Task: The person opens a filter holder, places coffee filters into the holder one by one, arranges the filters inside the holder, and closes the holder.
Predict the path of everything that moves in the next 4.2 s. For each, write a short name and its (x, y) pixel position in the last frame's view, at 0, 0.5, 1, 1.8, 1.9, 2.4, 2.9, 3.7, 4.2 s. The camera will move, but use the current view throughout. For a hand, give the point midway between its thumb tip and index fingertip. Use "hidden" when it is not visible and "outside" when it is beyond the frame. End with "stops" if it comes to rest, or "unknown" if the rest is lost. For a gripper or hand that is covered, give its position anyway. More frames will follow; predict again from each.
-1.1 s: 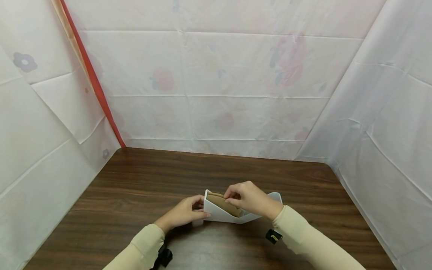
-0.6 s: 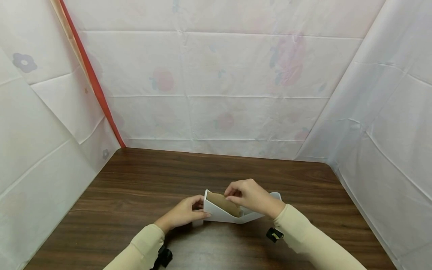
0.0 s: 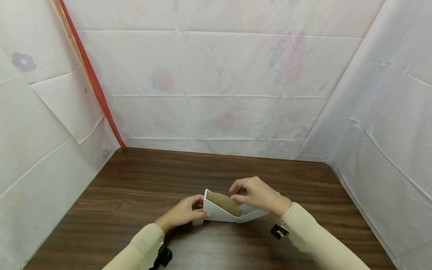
right hand: (225, 197) (237, 196) (245, 196) (257, 201) (258, 201) (263, 204) (268, 207) (263, 203) (257, 200)

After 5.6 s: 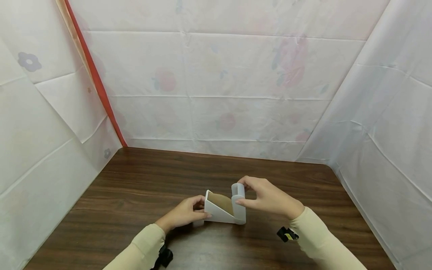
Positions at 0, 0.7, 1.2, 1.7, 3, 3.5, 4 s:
translucent hinged lid of the filter holder: (239, 202) (230, 203) (226, 203) (223, 203) stops
right hand: (231, 197) (216, 198) (210, 199) (208, 199) (205, 201) (213, 202) (222, 204)

